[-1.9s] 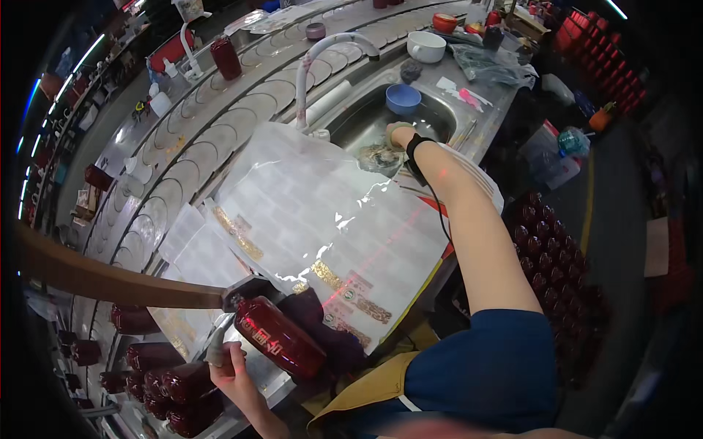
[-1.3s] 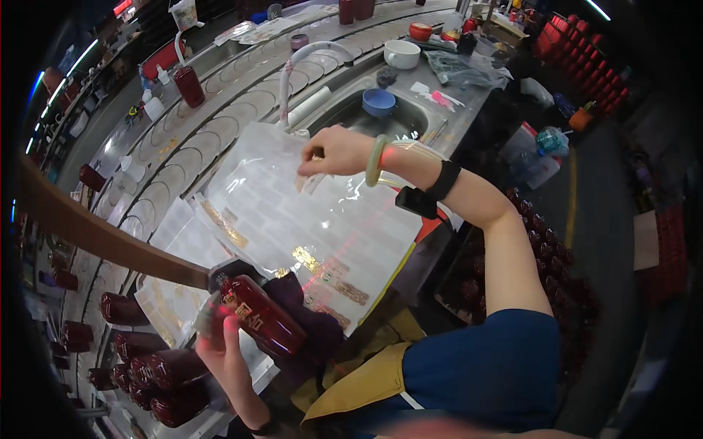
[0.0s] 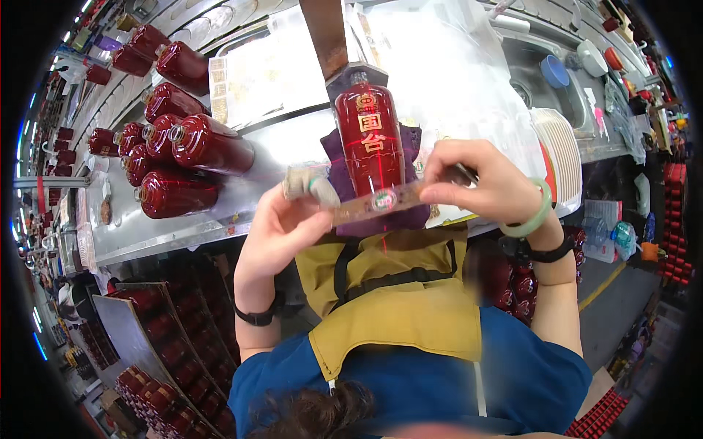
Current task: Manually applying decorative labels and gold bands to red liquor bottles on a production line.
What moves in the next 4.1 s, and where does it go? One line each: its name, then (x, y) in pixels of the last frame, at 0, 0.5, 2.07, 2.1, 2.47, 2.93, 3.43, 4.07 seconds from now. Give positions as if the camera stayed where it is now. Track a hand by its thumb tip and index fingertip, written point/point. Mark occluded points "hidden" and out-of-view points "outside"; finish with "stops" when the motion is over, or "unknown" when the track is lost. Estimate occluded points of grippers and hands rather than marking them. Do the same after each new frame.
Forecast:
gold band decal with round emblem: (380, 202) (377, 164) (376, 166) (376, 166) (376, 166) (376, 166) (376, 166) hidden
plain red bottle: hidden hidden hidden hidden outside outside (88, 96) (108, 224)
plain red bottle: hidden hidden hidden hidden hidden outside outside (336, 164)
small black scraper: (461, 175) (439, 154) hidden hidden hidden hidden hidden hidden
left hand: (327, 215)/(331, 195) (336, 166)/(347, 158) outside outside outside unknown
right hand: (426, 199)/(433, 189) (410, 163)/(417, 159) outside outside outside outside (503, 21)/outside (423, 205)/(389, 96)

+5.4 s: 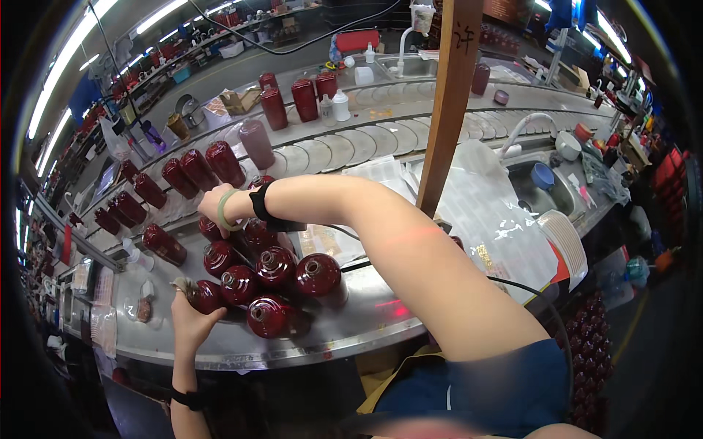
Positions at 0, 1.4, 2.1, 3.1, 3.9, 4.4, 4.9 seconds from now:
plain red bottle: (213, 227) hidden hidden (190, 276) stops
plain red bottle: hidden (254, 150) (289, 136) (165, 286) (194, 271) (188, 260) (183, 249)
pair of plain red bottles: hidden (319, 150) (327, 132) (168, 204) (210, 223) stops
plain red bottle: hidden hidden hidden hidden hidden (261, 148) (301, 144)
pair of plain red bottles: hidden hidden hidden hidden hidden (331, 132) (362, 123)
left hand: (222, 309)/(195, 285) (250, 145)/(232, 122) (291, 133)/(276, 112) (173, 283)/(148, 255) (202, 282)/(183, 260) (259, 145)/(236, 130) (307, 133)/(291, 113)
right hand: (228, 238)/(216, 216) (289, 116)/(291, 109) (321, 112)/(323, 110) (160, 176)/(159, 178) (203, 172)/(195, 176) (332, 113)/(315, 103) (365, 105)/(361, 98)

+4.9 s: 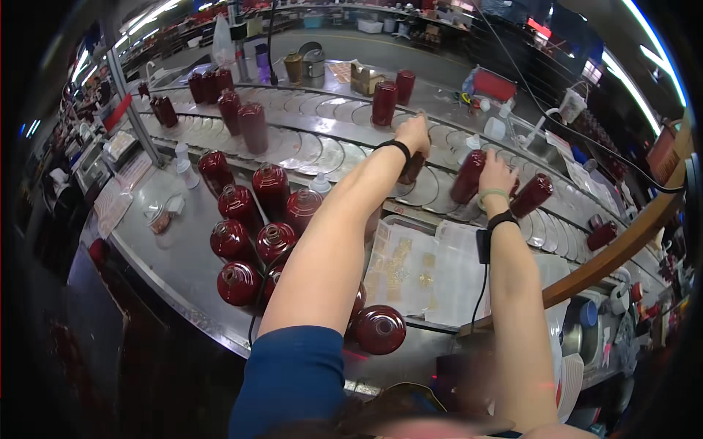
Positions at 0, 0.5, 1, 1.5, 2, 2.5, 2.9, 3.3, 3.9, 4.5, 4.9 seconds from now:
plain red bottle: (412, 165) (435, 133) (364, 92) (254, 115) (151, 216) (191, 264) (212, 253) (208, 252) (199, 250) stops
pair of plain red bottles: (478, 179) (503, 192) (533, 202) (535, 211) (485, 158) (451, 147) (393, 326) (205, 372) (195, 316) (231, 319) (231, 319)
plain red bottle: hidden hidden hidden hidden hidden hidden hidden hidden (483, 232) (483, 232) (528, 215)
left hand: (424, 158)/(417, 127) (451, 130)/(430, 96) (368, 82)/(351, 46) (241, 117)/(233, 70) (140, 221)/(124, 174) (195, 263)/(172, 226) (215, 249)/(189, 218) (172, 346)/(165, 272) (232, 296)/(198, 268) (193, 306)/(171, 297) (183, 370)/(158, 364)
right hand: (491, 164)/(490, 154) (517, 176)/(518, 163) (523, 181)/(535, 171) (540, 185)/(546, 182) (475, 131)/(490, 126) (444, 99)/(464, 89) (385, 275)/(410, 195) (161, 335)/(181, 308) (226, 327)/(218, 310) (588, 284)/(598, 277) (506, 219)/(507, 197)

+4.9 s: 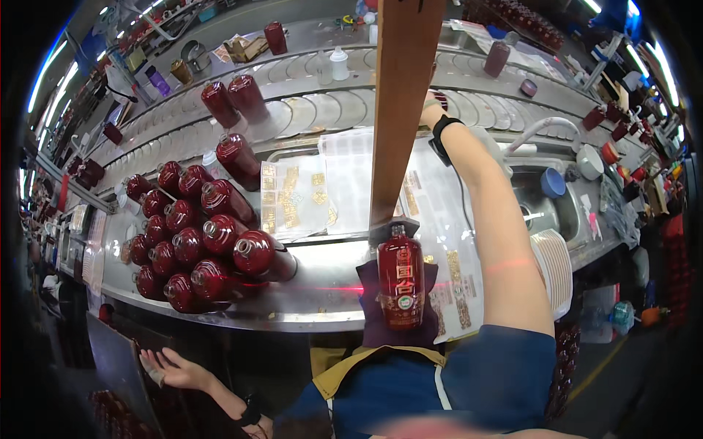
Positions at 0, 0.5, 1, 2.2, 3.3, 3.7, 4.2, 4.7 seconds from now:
plain red bottle: (437, 102) (443, 88) (467, 238) (178, 288) hidden hidden hidden hidden
small black scraper: hidden hidden hidden (451, 287) (462, 303) (471, 304) (459, 266) (443, 291)
left hand: (160, 349)/(143, 351) (167, 347)/(145, 349) (373, 340)/(298, 282) (190, 299)/(162, 306) (223, 338)/(186, 303) (473, 417)/(531, 367) (361, 269)/(349, 244) (373, 292)/(368, 265)
right hand: (408, 113)/(400, 92) (436, 100)/(450, 73) (483, 286)/(482, 183) (422, 284)/(415, 272) (449, 294)/(437, 283) (468, 292)/(451, 281) (442, 261)/(437, 248) (421, 295)/(424, 262)

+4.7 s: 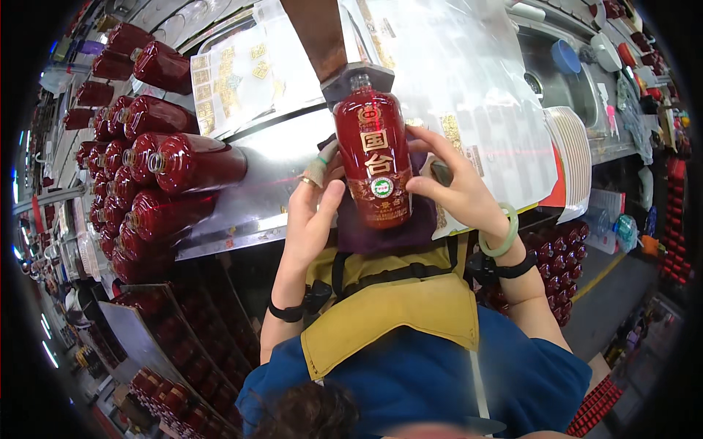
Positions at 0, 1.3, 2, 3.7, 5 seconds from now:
gold band decal with round emblem: (381, 187) (409, 245) (529, 85) (454, 191) (387, 219)
small black scraper: (440, 172) (480, 209) hidden (504, 159) (457, 201)
left hand: (341, 179)/(333, 143) (390, 214)/(337, 140) (376, 223)/(332, 151) (392, 216)/(349, 137) (344, 216)/(345, 193)
right hand: (409, 178)/(411, 132) (440, 239)/(444, 232) (538, 83)/(547, 86) (457, 163)/(460, 167) (421, 212)/(423, 209)

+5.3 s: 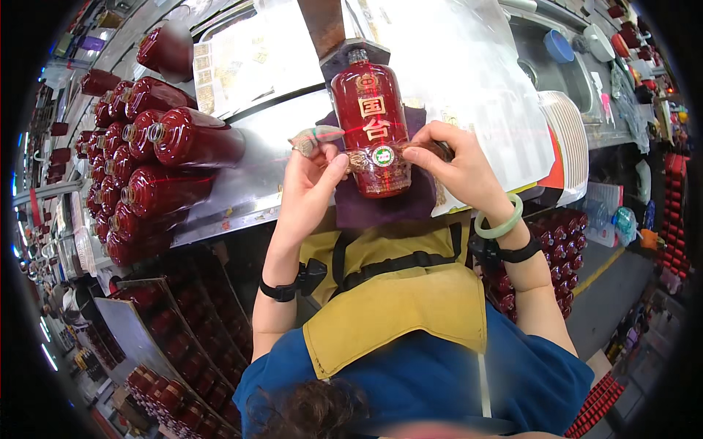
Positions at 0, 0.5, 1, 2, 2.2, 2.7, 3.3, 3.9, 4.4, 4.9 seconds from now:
small black scraper: (442, 149) (440, 146) (439, 146) (439, 145) (439, 145) (439, 146) (439, 146) (439, 144) (439, 142) (454, 137)
left hand: (346, 161)/(341, 134) (347, 160)/(338, 138) (347, 158)/(338, 139) (344, 156)/(338, 139) (343, 156)/(337, 139) (344, 156)/(338, 139) (345, 156)/(338, 139) (346, 157)/(334, 135) (371, 195)/(329, 142) (359, 165)/(336, 126)
right hand: (406, 154)/(411, 151) (408, 150)/(412, 152) (408, 146)/(412, 151) (409, 145)/(412, 150) (409, 146)/(412, 151) (409, 146)/(413, 153) (408, 145)/(413, 150) (407, 146)/(414, 149) (408, 145)/(416, 147) (425, 145)/(420, 129)

